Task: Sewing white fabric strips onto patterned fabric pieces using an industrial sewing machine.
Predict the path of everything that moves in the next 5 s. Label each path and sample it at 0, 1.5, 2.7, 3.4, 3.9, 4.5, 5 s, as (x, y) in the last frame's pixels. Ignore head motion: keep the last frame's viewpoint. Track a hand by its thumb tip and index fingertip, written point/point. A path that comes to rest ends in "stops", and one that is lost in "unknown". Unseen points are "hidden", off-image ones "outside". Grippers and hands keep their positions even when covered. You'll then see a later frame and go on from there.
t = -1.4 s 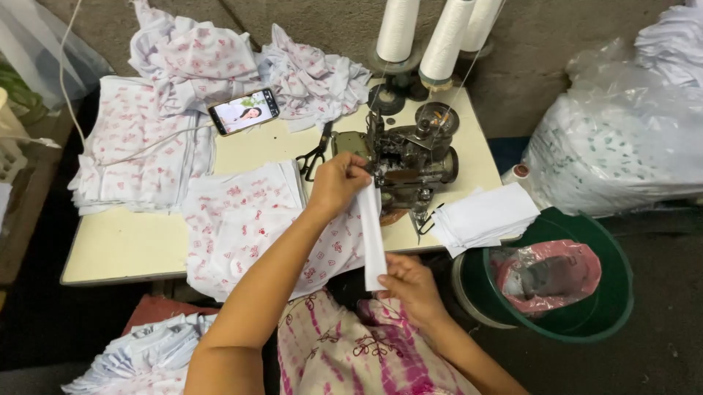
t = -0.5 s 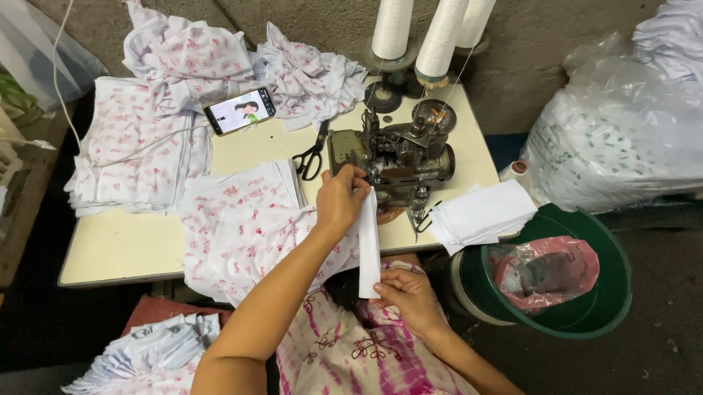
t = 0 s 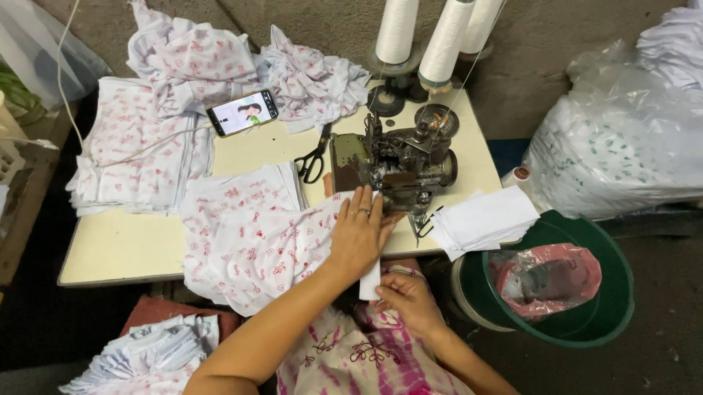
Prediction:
white fabric strip: (370, 274) (370, 236) (367, 219) (366, 205) (362, 178) (362, 174) (357, 164)
pink-patterned fabric piece: (291, 244) (295, 245) (299, 232) (312, 215) (307, 209) (308, 214) (300, 213)
left hand: (393, 226)/(380, 194) (376, 252)/(376, 259) (378, 218)/(383, 208) (377, 218)/(381, 202) (374, 207)/(381, 201) (371, 215)/(378, 209) (376, 208)/(377, 204)
right hand: (375, 291)/(372, 289) (397, 246)/(385, 231) (387, 226)/(380, 215) (387, 222)/(379, 216) (389, 219)/(381, 213) (387, 216)/(380, 215) (402, 211)/(392, 203)

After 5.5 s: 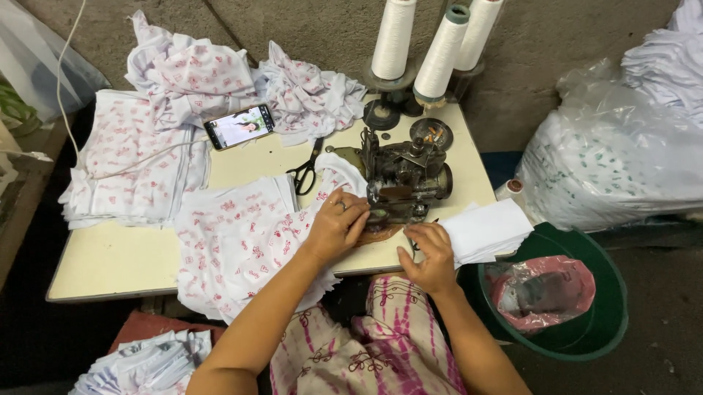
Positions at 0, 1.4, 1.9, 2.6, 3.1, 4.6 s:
white fabric strip: (350, 173) (372, 229) (396, 227) (391, 363) hidden hidden
pink-patterned fabric piece: (294, 230) (311, 249) (324, 247) (355, 321) (307, 268) (310, 266)
left hand: (370, 213)/(371, 208) (280, 256)/(262, 257) (262, 238)/(270, 235) (328, 333)/(317, 337) (294, 204)/(293, 195) (366, 217)/(359, 210)
right hand: (397, 246)/(404, 234) (376, 240)/(378, 240) (405, 233)/(400, 231) (363, 301)/(360, 294) (339, 324)/(356, 308) (360, 304)/(356, 293)

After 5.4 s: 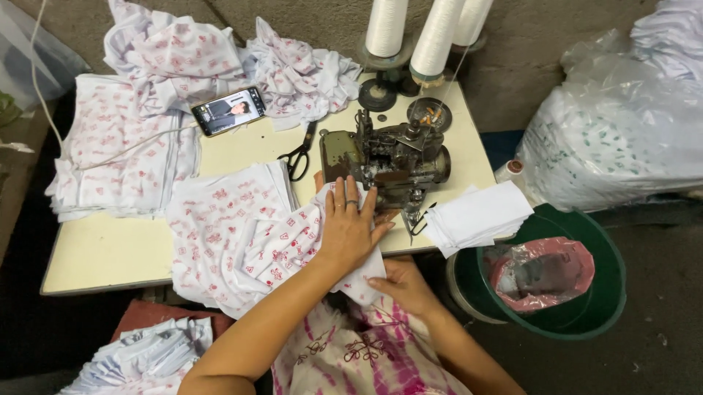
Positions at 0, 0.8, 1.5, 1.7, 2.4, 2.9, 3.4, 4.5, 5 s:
white fabric strip: (482, 213) (490, 210) (485, 210) (491, 205) (452, 233) (417, 206) (357, 238) (367, 250) (363, 234)
left hand: (394, 224)/(374, 188) (442, 220)/(441, 211) (446, 214)/(438, 208) (438, 219)/(450, 218) (440, 246)/(432, 238) (401, 259)/(374, 206) (360, 213)/(358, 213) (355, 211)/(344, 209) (341, 188)/(341, 182)
right hand: (366, 284)/(361, 273) (461, 216)/(461, 215) (473, 216)/(474, 214) (548, 186)/(536, 183) (486, 183)/(464, 191) (428, 205)/(416, 202) (362, 256)/(360, 214) (383, 299)/(376, 294) (386, 279)/(384, 279)

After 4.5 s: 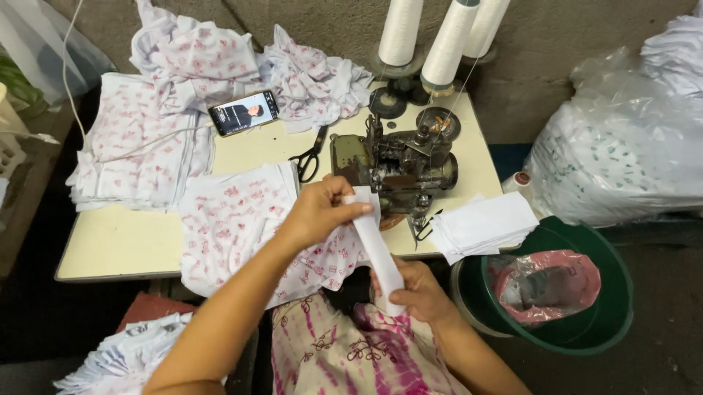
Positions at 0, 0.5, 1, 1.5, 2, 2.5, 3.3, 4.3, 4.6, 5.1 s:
pink-patterned fabric piece: (321, 258) (321, 258) (321, 258) (298, 242) (301, 245) (301, 235) (307, 225) (307, 215) (296, 221) (304, 216)
white fabric strip: (376, 248) (371, 233) (375, 241) (374, 250) (371, 276) (373, 247) (374, 227) (365, 185) (359, 171) (359, 170)
left hand: (365, 210)/(354, 208) (352, 188)/(352, 183) (369, 188)/(367, 185) (361, 196)/(358, 189) (391, 224)/(379, 196) (364, 229)/(381, 211) (381, 228)/(380, 209) (373, 214)/(379, 208) (371, 202)/(377, 201) (375, 208)/(377, 208)
right hand: (388, 299)/(381, 293) (392, 279)/(390, 279) (387, 282)/(405, 303) (383, 295)/(394, 308) (377, 286)/(375, 291) (378, 282)/(377, 283) (384, 221)/(378, 215) (386, 215)/(380, 212) stops

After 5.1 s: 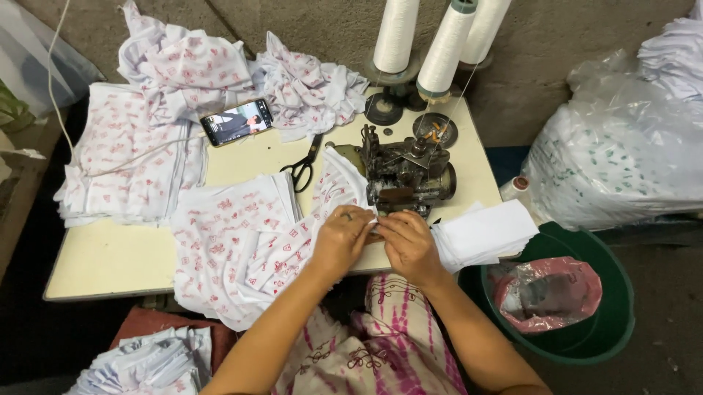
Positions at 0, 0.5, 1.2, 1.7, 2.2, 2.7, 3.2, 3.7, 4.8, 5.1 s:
pink-patterned fabric piece: (299, 236) (298, 236) (289, 241) (276, 254) (304, 259) (329, 281) (291, 64) (293, 71) stops
white fabric strip: (356, 183) (354, 182) (348, 177) (343, 198) (406, 232) (331, 255) hidden hidden hidden hidden
pink-patterned fabric piece: (222, 228) (222, 228) (222, 228) (222, 228) (222, 228) (222, 228) (222, 228) (222, 228) (186, 297) (193, 283)
left hand: (373, 223)/(375, 222) (377, 229)/(377, 229) (370, 215)/(368, 213) (341, 202)/(335, 183) (403, 234)/(406, 227) (347, 313)/(340, 255) (271, 58)/(209, 60) (319, 296)/(296, 284) (297, 329)/(301, 318) (302, 331)/(298, 326)
right hand: (386, 231)/(375, 229) (389, 231)/(377, 228) (387, 262)/(386, 251) (358, 281)/(355, 271) (343, 273)/(345, 266) (334, 292)/(325, 288) (356, 298)/(350, 278) (327, 303)/(320, 293) (308, 316)/(318, 305) (311, 317)/(318, 306)

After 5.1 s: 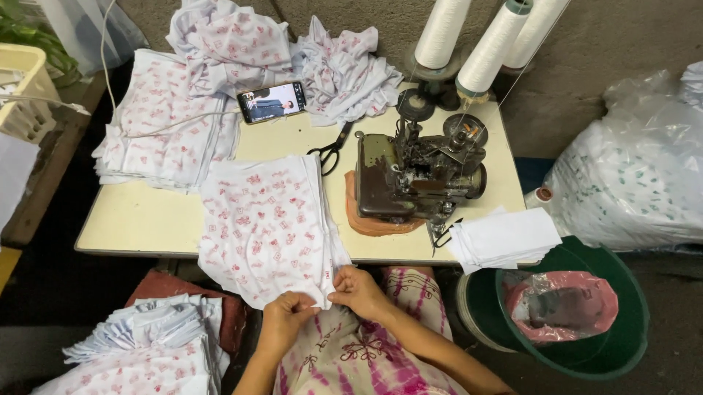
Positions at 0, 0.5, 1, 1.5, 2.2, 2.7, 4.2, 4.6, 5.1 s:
pink-patterned fabric piece: (267, 230) (266, 222) (269, 223) (274, 222) (358, 308) (322, 275) (318, 248) (313, 241) (313, 241)
left hand: (318, 310)/(315, 304) (287, 275)/(291, 278) (309, 290)/(310, 277) (291, 274)/(296, 268) (322, 308)/(329, 300) (223, 228)/(230, 226) (419, 228)/(412, 194) (450, 269)/(465, 245) (479, 231)/(471, 217)
right hand: (328, 298)/(336, 289) (328, 290)/(330, 284) (317, 288)/(317, 284) (330, 287)/(331, 286) (406, 280)/(375, 289) (393, 279)/(388, 273) (396, 289)/(390, 275) (484, 238)/(488, 232) (482, 233)/(485, 230)

